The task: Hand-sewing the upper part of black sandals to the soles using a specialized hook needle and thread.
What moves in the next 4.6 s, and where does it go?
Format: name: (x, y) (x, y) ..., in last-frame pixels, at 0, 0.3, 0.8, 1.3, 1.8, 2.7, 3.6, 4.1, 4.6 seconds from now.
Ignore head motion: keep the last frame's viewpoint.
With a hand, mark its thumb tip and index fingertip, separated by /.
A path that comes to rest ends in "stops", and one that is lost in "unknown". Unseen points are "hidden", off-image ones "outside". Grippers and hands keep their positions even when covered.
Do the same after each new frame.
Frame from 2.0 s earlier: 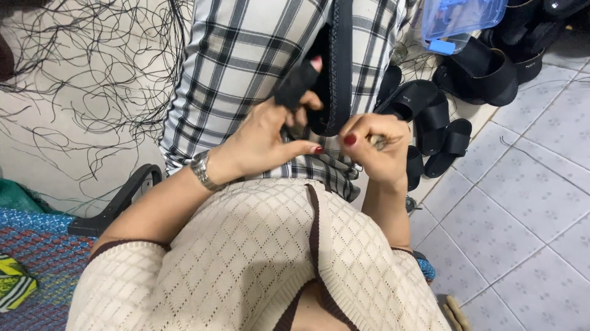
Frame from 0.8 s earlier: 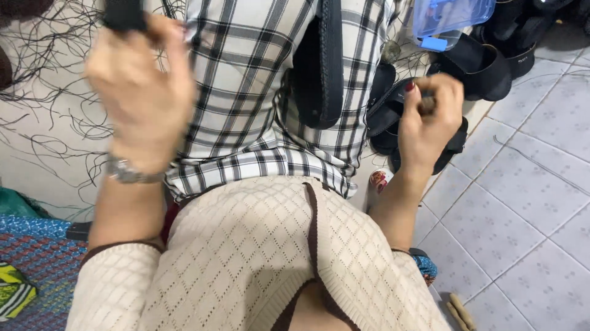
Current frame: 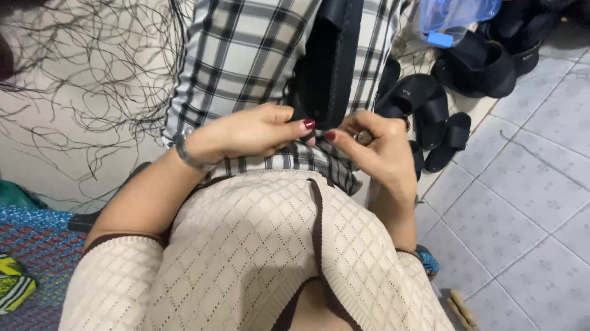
black slide sandal: (330, 60) (330, 60) (330, 60) (330, 60) (334, 54) (345, 52) (329, 58) stops
wooden-handled hook needle: (362, 137) (360, 135) (356, 150) (362, 133) (362, 136) (365, 133) (350, 130) (366, 140) (382, 149)
black sewing thread: (319, 134) (323, 118) (318, 137) (265, 103) (233, 92) (253, 69) (311, 145) (340, 137) (338, 144)
left hand: (308, 127)/(286, 136) (313, 99)/(292, 106) (309, 102)/(304, 111) (223, 73)/(152, 12) (342, 120)/(308, 102) (342, 119)/(308, 103) (301, 160)/(322, 138) (319, 137)/(314, 135) (323, 128)/(318, 94)
right hand: (332, 129)/(342, 123) (331, 120)/(334, 135) (324, 141)/(324, 148) (358, 139)/(340, 121) (364, 146)/(340, 115) (369, 143)/(348, 117) (354, 132)/(347, 127) (394, 163)/(366, 134) (358, 143)/(365, 140)

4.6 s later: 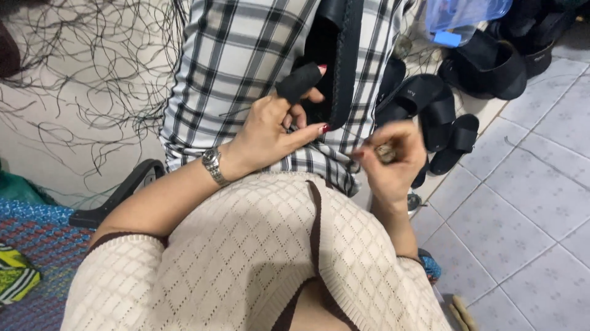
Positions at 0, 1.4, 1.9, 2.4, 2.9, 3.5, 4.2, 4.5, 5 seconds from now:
black slide sandal: (334, 57) (295, 75) (298, 66) (297, 63) (298, 59) (294, 71) stops
wooden-handled hook needle: (384, 153) hidden (307, 149) (298, 139) (301, 136) (304, 132) (295, 131) (291, 135) (330, 171)
black sewing thread: (339, 145) hidden (212, 102) (201, 101) (194, 101) (223, 129) (228, 137) (244, 139) (281, 162)
left hand: (324, 128)/(320, 93) (287, 145)/(271, 140) (287, 134)/(271, 128) (283, 134)/(268, 124) (277, 136)/(266, 123) (219, 136)/(213, 139) (241, 137)/(237, 122) (270, 147)/(249, 141) (273, 134)/(236, 95)
right hand: (360, 145)/(367, 142) (319, 160)/(308, 137) (305, 147)/(284, 128) (287, 135)/(267, 119) (283, 126)/(255, 108) (295, 140)/(288, 110) (289, 141)/(274, 115) (282, 144)/(277, 125) (330, 169)/(312, 155)

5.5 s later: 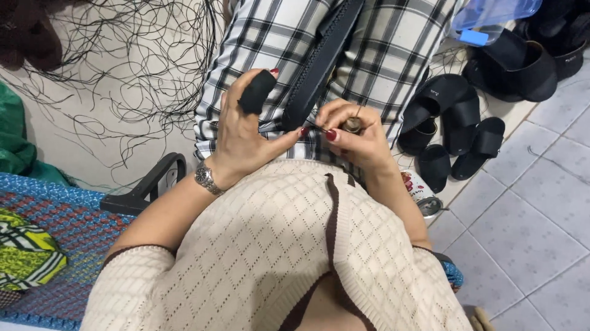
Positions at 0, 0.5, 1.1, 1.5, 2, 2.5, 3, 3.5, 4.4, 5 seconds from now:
black slide sandal: (321, 63) (321, 63) (311, 59) (341, 54) (312, 17) (319, 23) (365, 99) (337, 126) (290, 119) (320, 67)
wooden-handled hook needle: (350, 124) (346, 133) (392, 101) (412, 88) (430, 75) stops
red thread snips: hidden hidden hidden (415, 37) (412, 20) (408, 21) (462, 70) (477, 140) (366, 166) (406, 139)
black sewing thread: (315, 129) (317, 131) hidden hidden hidden hidden (410, 27) hidden hidden hidden
left hand: (298, 129)/(273, 81) (297, 130)/(274, 81) (288, 125)/(269, 129) (305, 121)/(292, 70) (257, 127)/(266, 97) (271, 40)/(265, 10) (323, 143)/(334, 109) (403, 61)/(388, 75) (208, 149)/(212, 156) (267, 125)/(269, 81)
right hand: (326, 135)/(325, 131) (328, 143)/(325, 130) (472, 162)/(472, 139) (426, 81)/(433, 65) (404, 35)/(405, 34) (400, 32)/(405, 33) (446, 67)/(453, 61) (440, 127)/(450, 102) (367, 125)/(363, 105) (382, 121)/(380, 112)

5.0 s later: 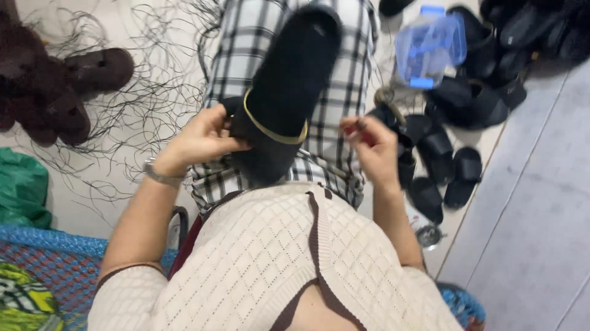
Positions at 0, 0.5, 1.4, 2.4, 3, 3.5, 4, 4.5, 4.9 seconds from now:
black slide sandal: (286, 92) (336, 97) (342, 108) (342, 108) (342, 108) (342, 108) (322, 144) (315, 134) (298, 127)
red thread snips: (355, 131) (402, 128) (383, 120) (387, 115) (385, 120) (376, 146) (391, 132) (386, 151) (380, 153)
left hand: (253, 144)/(252, 111) (315, 87)/(311, 71) (370, 71)/(358, 67) (402, 63)/(420, 57) (398, 72)/(419, 67) (380, 52)/(361, 59) (343, 132)/(321, 118) (350, 133)/(330, 134) (353, 138)/(340, 131)
right hand: (345, 133)/(341, 125) (400, 132)/(397, 113) (370, 122)/(367, 110) (378, 117)/(375, 107) (376, 124)/(372, 114) (361, 148)/(361, 129) (393, 137)/(388, 106) (385, 151)/(389, 137) (379, 152)/(385, 141)

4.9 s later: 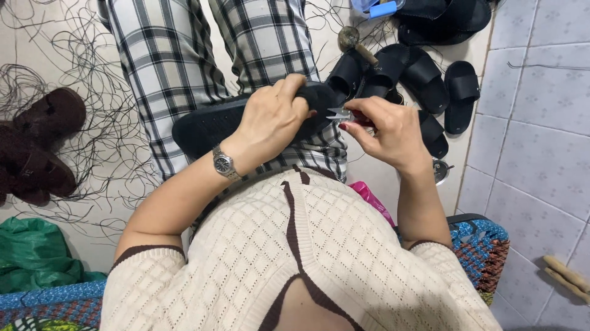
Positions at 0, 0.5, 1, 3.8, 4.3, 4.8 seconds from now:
wooden-handled hook needle: (366, 54) (366, 54) (366, 54) outside outside (393, 88)
red thread snips: (348, 116) (353, 121) (349, 104) (314, 4) stops
left hand: (313, 112)/(296, 108) (326, 119)/(304, 115) (125, 69)/(117, 89) unknown
right hand: (342, 119)/(346, 105) (342, 125)/(345, 111) (337, 106)/(339, 88) outside outside (399, 41)/(410, 47)

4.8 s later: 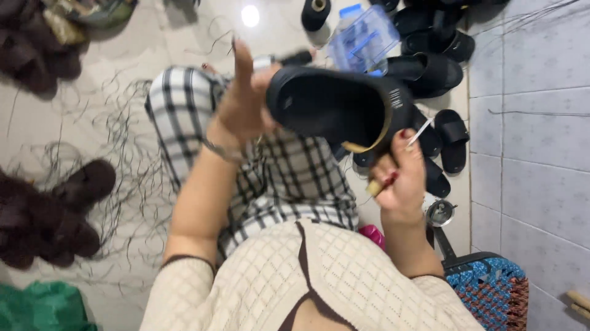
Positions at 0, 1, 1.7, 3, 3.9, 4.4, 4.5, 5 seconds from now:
black slide sandal: (339, 106) (304, 174) (287, 148) (277, 134) (280, 135) (282, 132) (282, 132) (281, 142)
wooden-handled hook needle: (392, 170) (278, 126) hidden (322, 143) (320, 144) (316, 139) (314, 138) (309, 157)
left hand: (236, 47)/(322, 69) (46, 234)/(74, 266) outside (282, 125)/(257, 131) (286, 160)/(260, 127) (291, 157)/(260, 133) (291, 159)/(259, 133) (270, 166)/(252, 181)
right hand: (397, 137)/(406, 142) (281, 125)/(279, 129) (280, 139)/(287, 101) (323, 155)/(292, 127) (314, 149)/(289, 137) (309, 144)/(288, 135) (304, 143)/(287, 135) (303, 162)/(297, 153)

